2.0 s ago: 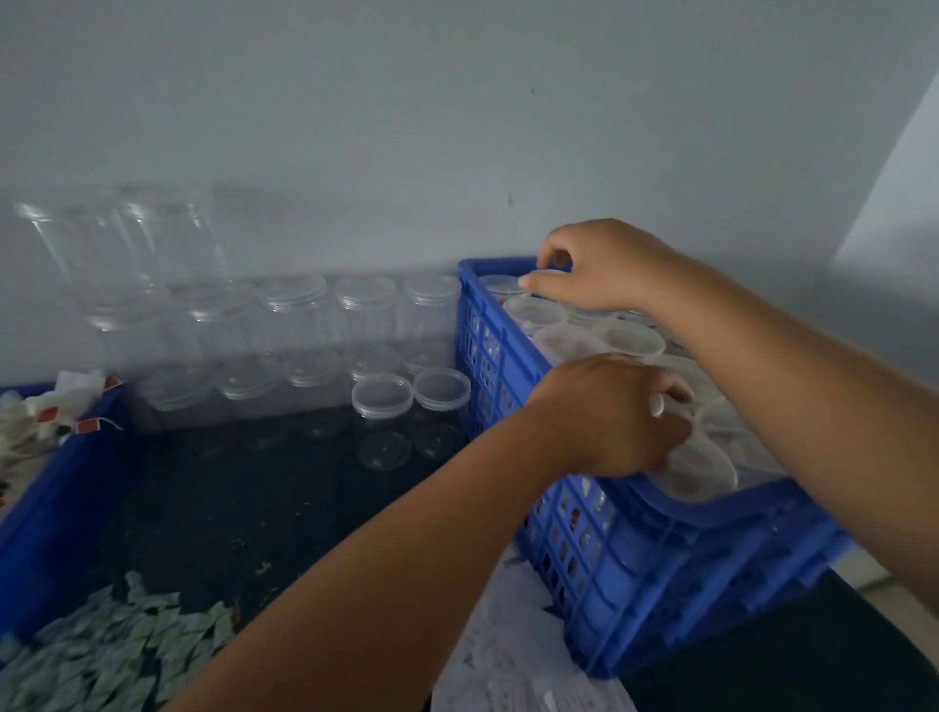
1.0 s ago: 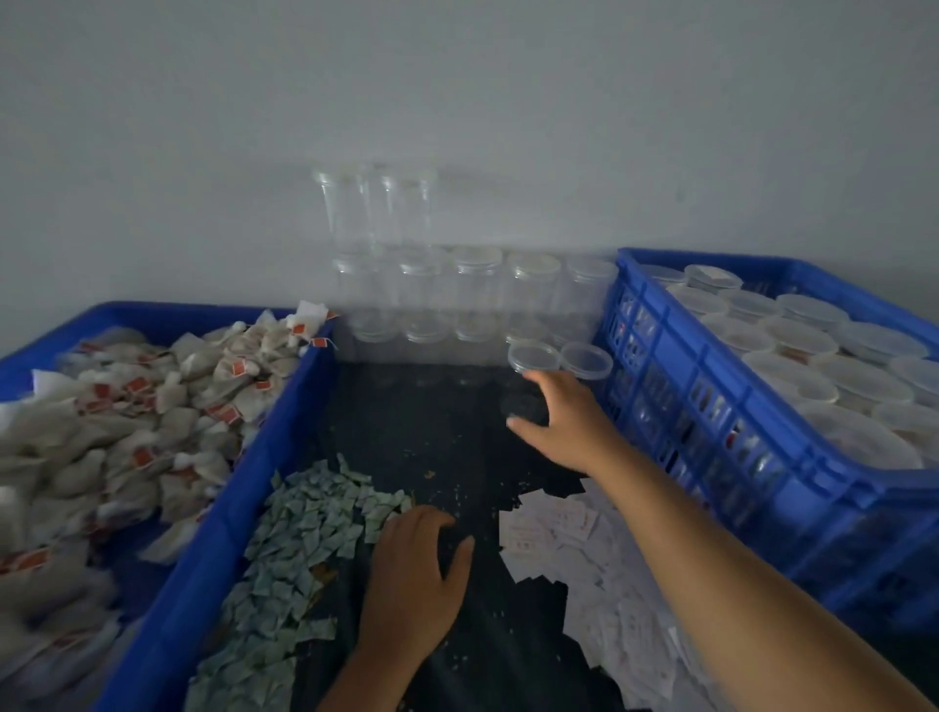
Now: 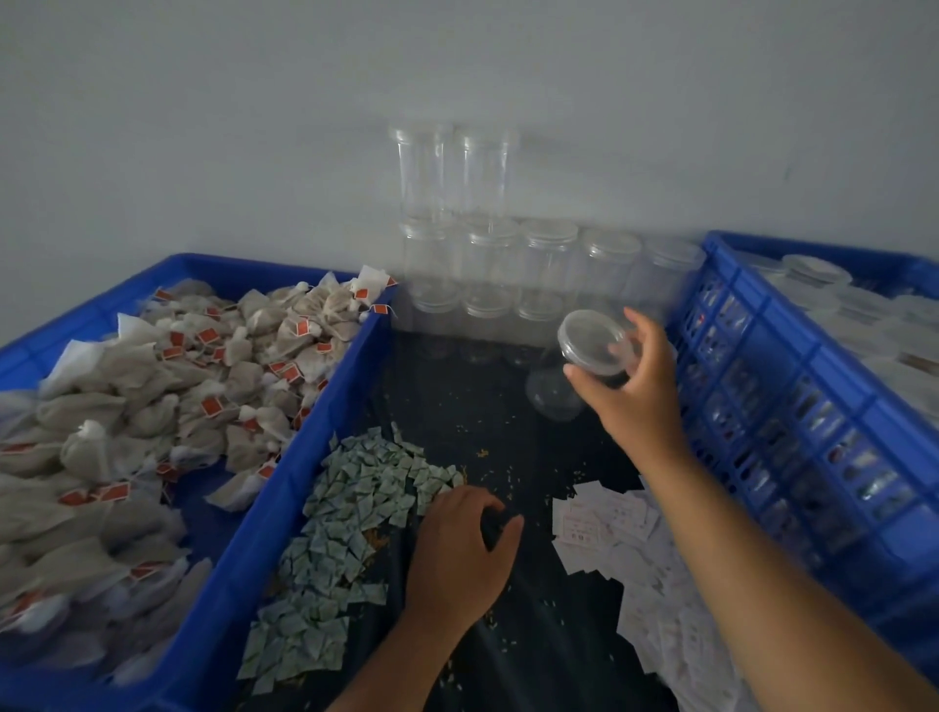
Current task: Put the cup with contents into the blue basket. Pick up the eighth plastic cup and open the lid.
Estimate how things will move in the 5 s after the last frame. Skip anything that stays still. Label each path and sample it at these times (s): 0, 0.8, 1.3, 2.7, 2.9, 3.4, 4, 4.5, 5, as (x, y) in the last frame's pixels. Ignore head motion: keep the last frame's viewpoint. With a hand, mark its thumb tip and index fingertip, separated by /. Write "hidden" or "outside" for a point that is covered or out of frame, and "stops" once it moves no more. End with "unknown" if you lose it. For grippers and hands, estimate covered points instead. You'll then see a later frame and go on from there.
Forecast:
clear plastic cup: (574, 370) (562, 586) (587, 597) (560, 615) (557, 608) (578, 575) (569, 585) (570, 581) (563, 578)
clear round lid: (594, 342) (581, 555) (599, 589) (570, 603) (559, 552) (476, 574) (468, 576) stops
left hand: (518, 516)/(504, 514) (534, 491)/(526, 492) (646, 645)/(648, 570) (593, 696)/(621, 541) (615, 583)/(574, 511) (471, 544)/(464, 523) (308, 395)/(332, 393) (264, 455)/(254, 468) (226, 364)/(229, 368)
right hand: (567, 372)/(620, 316) (522, 633)/(581, 534) (530, 614)/(574, 541) (503, 645)/(555, 538) (506, 647)/(566, 537) (550, 617)/(604, 534) (539, 634)/(583, 547) (537, 628)/(580, 546) (533, 625)/(577, 541)

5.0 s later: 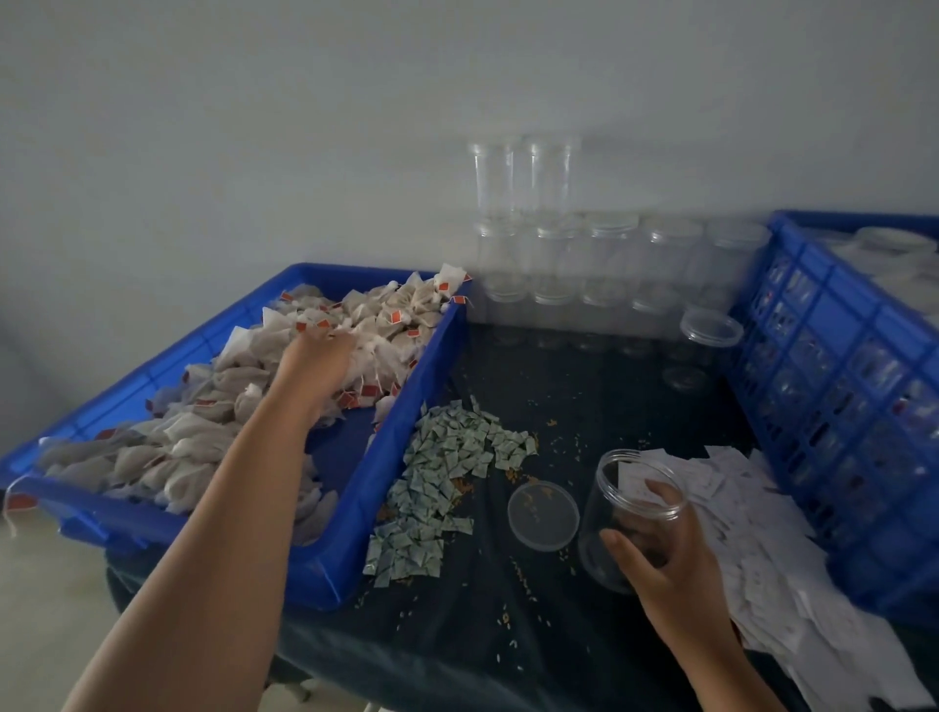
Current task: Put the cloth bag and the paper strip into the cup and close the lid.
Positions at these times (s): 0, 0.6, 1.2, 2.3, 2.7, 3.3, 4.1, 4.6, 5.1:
clear plastic cup: (628, 523) (612, 530) (619, 530) (623, 531) (622, 530) (609, 530) stops
bunch of cloth tea bags with red tags: (357, 360) (562, 409) (576, 447) (612, 435) (620, 537) (608, 541) stops
cloth tea bag with red tag: hidden hidden hidden hidden hidden hidden (469, 359) (645, 513) (647, 511)
left hand: (348, 338)/(348, 343) (563, 380)/(554, 395) (605, 429)/(590, 445) (649, 404)/(637, 421) (608, 419)/(605, 424) (364, 478)/(373, 464) (478, 361)/(488, 345) (549, 422)/(564, 386) (479, 457)/(477, 452)
right hand: (601, 546)/(640, 485) (577, 568)/(616, 489) (585, 557)/(624, 486) (585, 558)/(638, 489) (587, 559)/(638, 486) (576, 568)/(615, 493) (584, 561)/(622, 489) (582, 562)/(621, 500) (583, 561)/(621, 504)

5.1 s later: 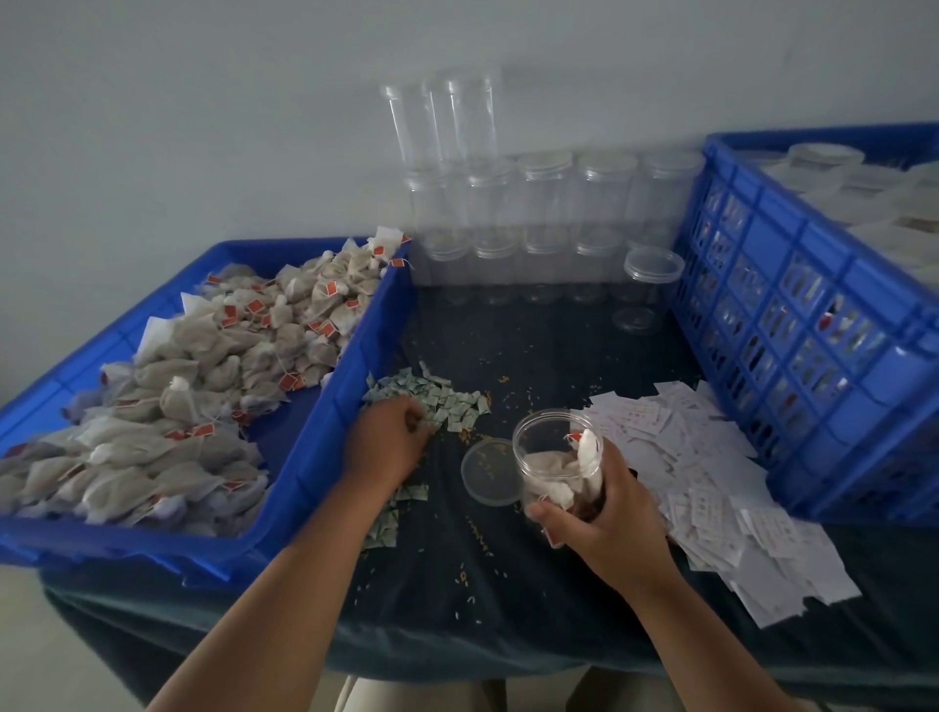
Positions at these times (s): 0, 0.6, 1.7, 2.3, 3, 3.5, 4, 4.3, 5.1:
clear plastic cup: (558, 476) (559, 474) (572, 471) (571, 468) (568, 473) (566, 476) (570, 481) (580, 482) (589, 494)
clear round lid: (493, 471) (493, 471) (493, 471) (493, 471) (495, 470) (494, 430) (569, 446) (573, 448) (582, 457)
white paper slip with red print: hidden hidden hidden (546, 361) (558, 465) (555, 466) (557, 470) hidden hidden
left hand: (430, 422)/(427, 418) (492, 366)/(501, 358) (575, 430)/(576, 419) (536, 352)/(536, 351) (501, 480)/(480, 447) (494, 413)/(485, 426) (631, 515)/(607, 408) (624, 487)/(596, 417) (619, 464)/(601, 446)
right hand: (529, 512)/(563, 452) (530, 510)/(566, 447) (542, 498)/(581, 435) (547, 497)/(580, 443) (542, 503)/(581, 442) (540, 506)/(574, 447) (524, 517)/(557, 457) (534, 519)/(559, 461) (539, 524)/(555, 469)

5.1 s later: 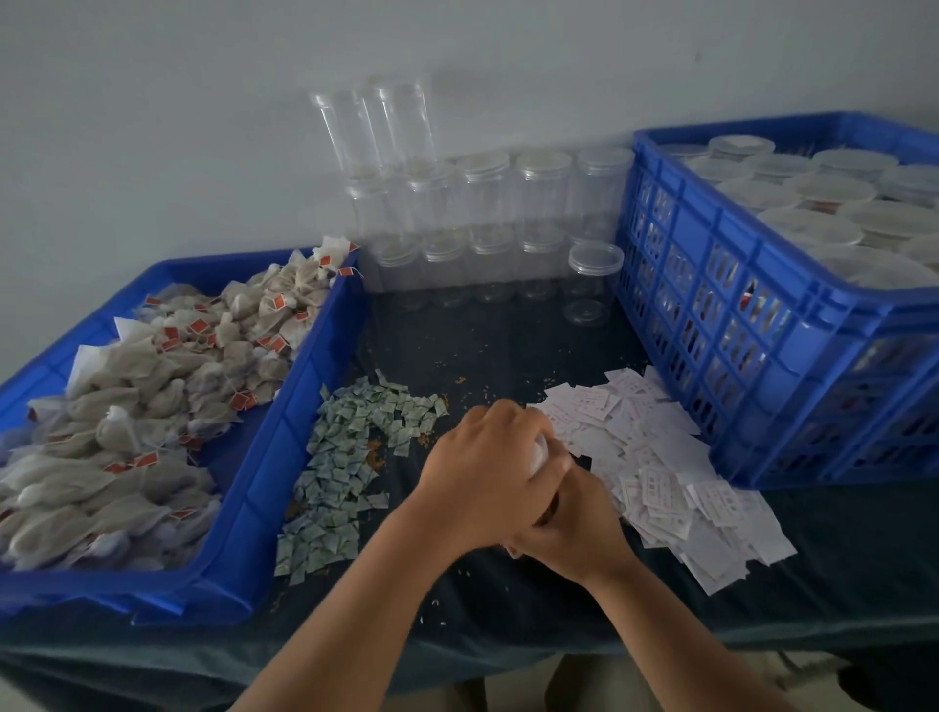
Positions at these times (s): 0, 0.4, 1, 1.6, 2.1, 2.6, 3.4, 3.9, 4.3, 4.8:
clear plastic cup: (541, 484) (531, 485) (533, 467) (509, 497) (660, 365) outside (809, 99) (790, 153) (821, 115) (821, 115)
clear round lid: (528, 449) (520, 438) (528, 445) (524, 433) (704, 302) outside (826, 53) (803, 136) (824, 105) (824, 105)
bunch of cloth tea bags with red tags: hidden hidden hidden (503, 525) (630, 415) outside (798, 122) hidden hidden hidden
left hand: (564, 453)/(548, 437) (558, 435)/(526, 415) (574, 444)/(535, 407) (580, 425)/(552, 395) (672, 207)/(694, 217) (861, 210)/(827, 225) (853, 224)/(808, 225) (855, 224)/(814, 228) (836, 236)/(804, 232) (692, 263)/(696, 259)
right hand: (495, 520)/(508, 464) (480, 512)/(501, 455) (497, 518)/(502, 489) (479, 494)/(505, 427) (643, 368)/(668, 255) outside (787, 114)/(821, 49) (791, 122)/(795, 126) outside/(778, 3) (710, 281)/(692, 241)

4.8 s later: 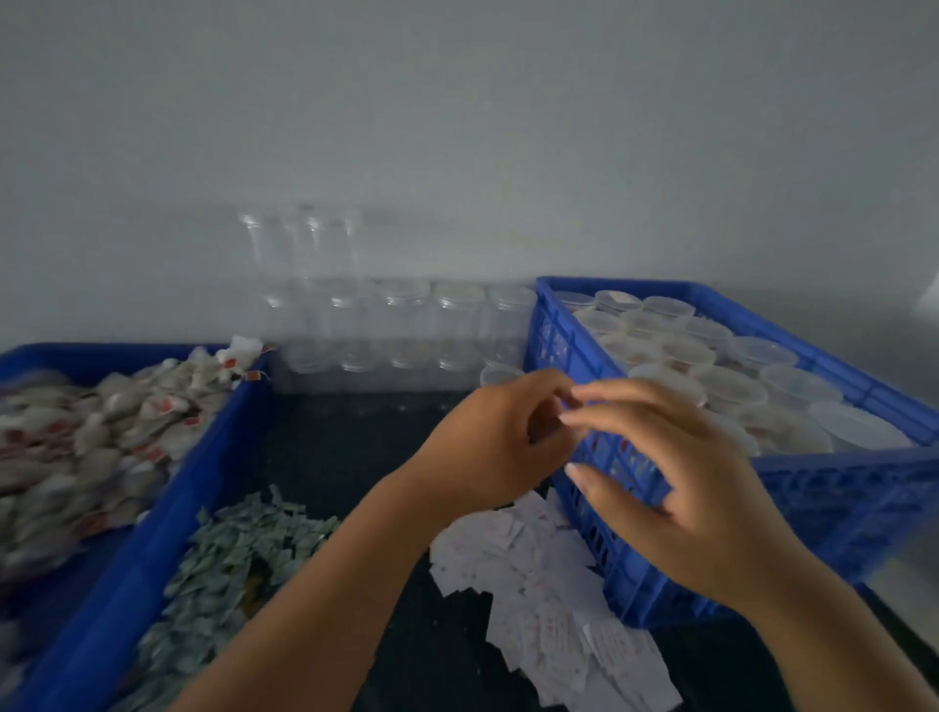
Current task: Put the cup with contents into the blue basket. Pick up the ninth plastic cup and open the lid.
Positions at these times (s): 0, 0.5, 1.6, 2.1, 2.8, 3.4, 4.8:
clear plastic cup: (497, 383) (497, 383) (498, 403) (383, 606) (387, 653) (387, 622) (409, 590)
clear round lid: (500, 373) (500, 373) (505, 375) (378, 561) (364, 615) (363, 588) (310, 620)
left hand: (570, 427)/(572, 426) (365, 589)/(351, 624) (359, 587)/(345, 624) (345, 581)/(345, 613) (405, 611)/(397, 587) (410, 629)/(333, 600) (335, 644)/(290, 604)
right hand: (578, 460)/(566, 417) (410, 615)/(412, 579) (471, 405)/(513, 398) (348, 659)/(405, 561) (319, 697)/(370, 579) (347, 641)/(408, 556) (361, 634)/(439, 543)

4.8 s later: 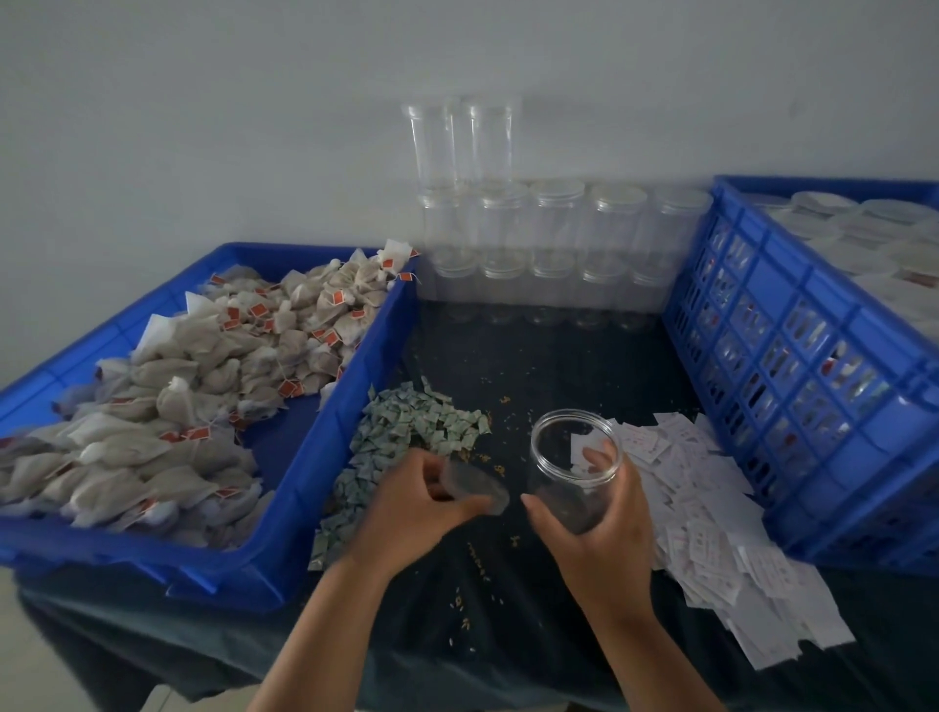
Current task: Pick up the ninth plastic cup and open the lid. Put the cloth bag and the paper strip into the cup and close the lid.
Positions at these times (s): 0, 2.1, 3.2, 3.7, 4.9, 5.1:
clear plastic cup: (571, 474) (544, 491) (525, 499) (530, 497) (534, 492) (535, 491)
bunch of cloth tea bags with red tags: hidden (344, 335) (321, 336) (505, 395) (529, 378) (528, 393)
left hand: (499, 508)/(454, 471) (363, 356)/(334, 354) (340, 295)/(338, 335) (534, 389)/(511, 409) (554, 374)/(542, 381) (542, 380)/(529, 372)
right hand: (527, 502)/(597, 440) (495, 542)/(542, 454) (490, 558)/(527, 458) (492, 542)/(538, 450) (497, 532)/(543, 453) (499, 532)/(546, 452)

